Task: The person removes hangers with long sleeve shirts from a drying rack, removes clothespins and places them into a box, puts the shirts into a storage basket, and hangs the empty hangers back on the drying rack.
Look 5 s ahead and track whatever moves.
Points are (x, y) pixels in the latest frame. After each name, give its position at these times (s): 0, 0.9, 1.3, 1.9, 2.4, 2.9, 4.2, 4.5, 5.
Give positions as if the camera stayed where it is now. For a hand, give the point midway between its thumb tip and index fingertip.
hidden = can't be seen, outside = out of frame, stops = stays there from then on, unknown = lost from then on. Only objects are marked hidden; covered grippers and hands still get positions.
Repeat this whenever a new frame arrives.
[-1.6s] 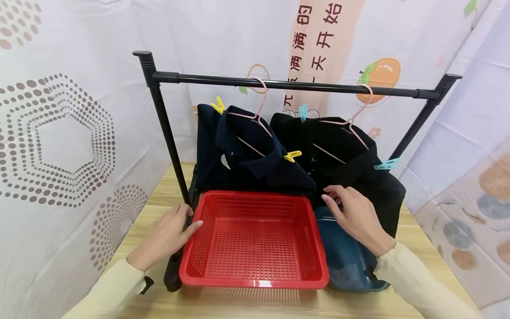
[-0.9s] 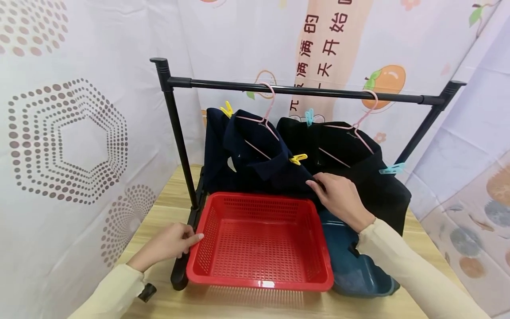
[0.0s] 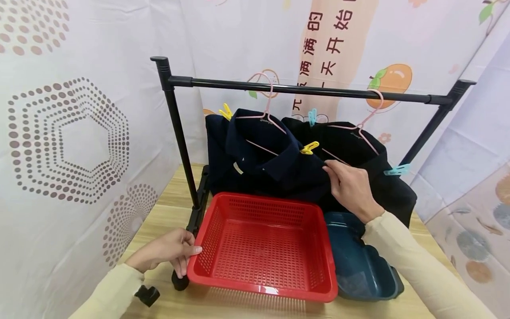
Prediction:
navy blue shirt: (263, 163) (275, 169) (276, 173) (280, 167) (274, 188) (263, 217) (259, 226) (258, 227) (257, 230)
pink wire hanger: (266, 117) (287, 117) (290, 121) (302, 107) (298, 138) (275, 176) (266, 202) (264, 204) (260, 207)
yellow clothespin: (309, 148) (339, 154) (348, 160) (366, 156) (359, 180) (329, 208) (311, 226) (309, 226) (305, 225)
yellow clothespin: (226, 113) (229, 116) (227, 122) (227, 108) (228, 139) (220, 180) (226, 209) (224, 212) (212, 228)
left hand: (195, 255) (193, 253) (193, 250) (193, 250) (193, 251) (192, 252) (192, 253) (181, 250) (188, 225)
right hand: (325, 167) (353, 178) (362, 185) (379, 185) (372, 212) (347, 237) (328, 250) (326, 250) (324, 247)

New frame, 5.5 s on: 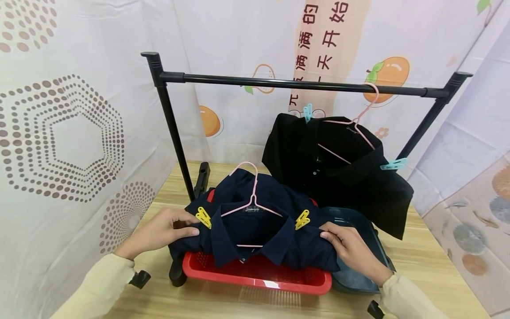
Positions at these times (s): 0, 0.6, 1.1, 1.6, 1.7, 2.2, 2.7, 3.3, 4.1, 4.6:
pink wire hanger: (253, 204) (249, 207) (247, 208) (246, 211) stops
left hand: (195, 232) (191, 241) (190, 242) (186, 245) stops
right hand: (320, 238) (317, 237) (310, 226) (298, 224) (298, 224) (298, 228) (300, 226) (304, 223) (309, 218) (310, 214)

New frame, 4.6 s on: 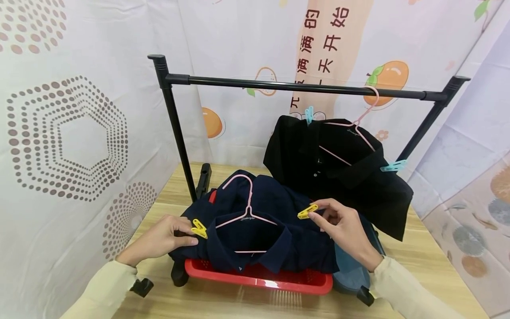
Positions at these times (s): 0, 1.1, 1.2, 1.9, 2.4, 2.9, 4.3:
yellow clothespin: (308, 212) (320, 208) (323, 207) (337, 209) (344, 213) (350, 218) (356, 237)
right hand: (312, 214) (326, 209) (329, 209) (342, 211) (350, 214) (354, 219) (352, 235)

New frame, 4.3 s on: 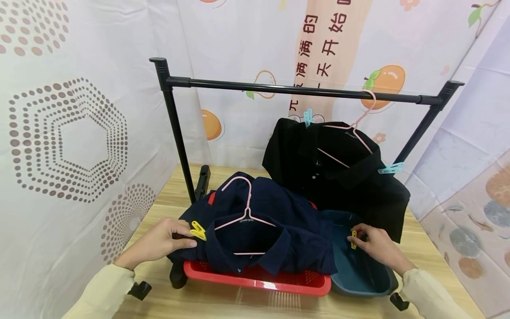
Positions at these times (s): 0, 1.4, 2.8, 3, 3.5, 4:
yellow clothespin: (354, 238) (351, 247) stops
right hand: (351, 237) (349, 244) (327, 230) (320, 231) (308, 234) (291, 236)

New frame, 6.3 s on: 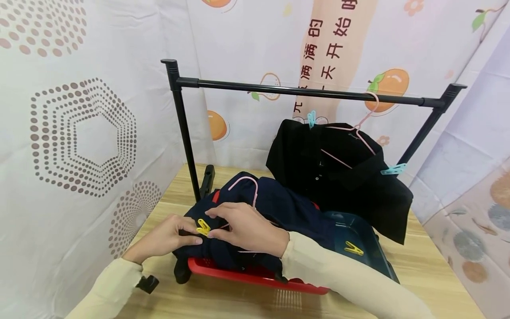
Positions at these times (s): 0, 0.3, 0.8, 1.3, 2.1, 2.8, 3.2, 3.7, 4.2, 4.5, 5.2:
pink wire hanger: (254, 204) (254, 209) (255, 214) (255, 215) (255, 215) (256, 210) (256, 197) (253, 215) stops
yellow clothespin: (204, 228) (204, 227) (205, 226) (204, 227) (201, 228) (205, 224) (220, 226) (235, 224) (249, 222) (256, 219) (271, 218)
right hand: (203, 228) (201, 236) (195, 230) (195, 234) (195, 230) (196, 224) (213, 224) (229, 223) (246, 221) (254, 219) (271, 217)

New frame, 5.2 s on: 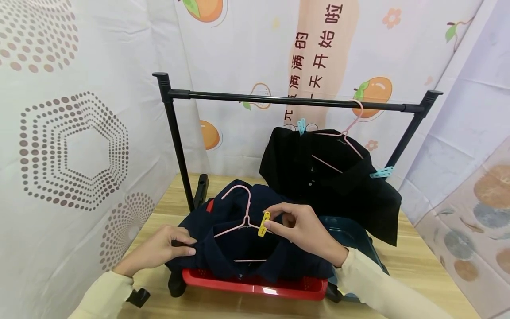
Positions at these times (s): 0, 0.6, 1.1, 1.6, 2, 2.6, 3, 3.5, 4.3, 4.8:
yellow clothespin: (264, 223) (278, 227) (286, 225) (298, 224) (310, 225) (326, 228) (331, 231) (339, 237) (351, 249) (354, 255)
right hand: (264, 223) (280, 225) (291, 223) (302, 221) (315, 223) (331, 227) (337, 230) (343, 235) (353, 246) (353, 254)

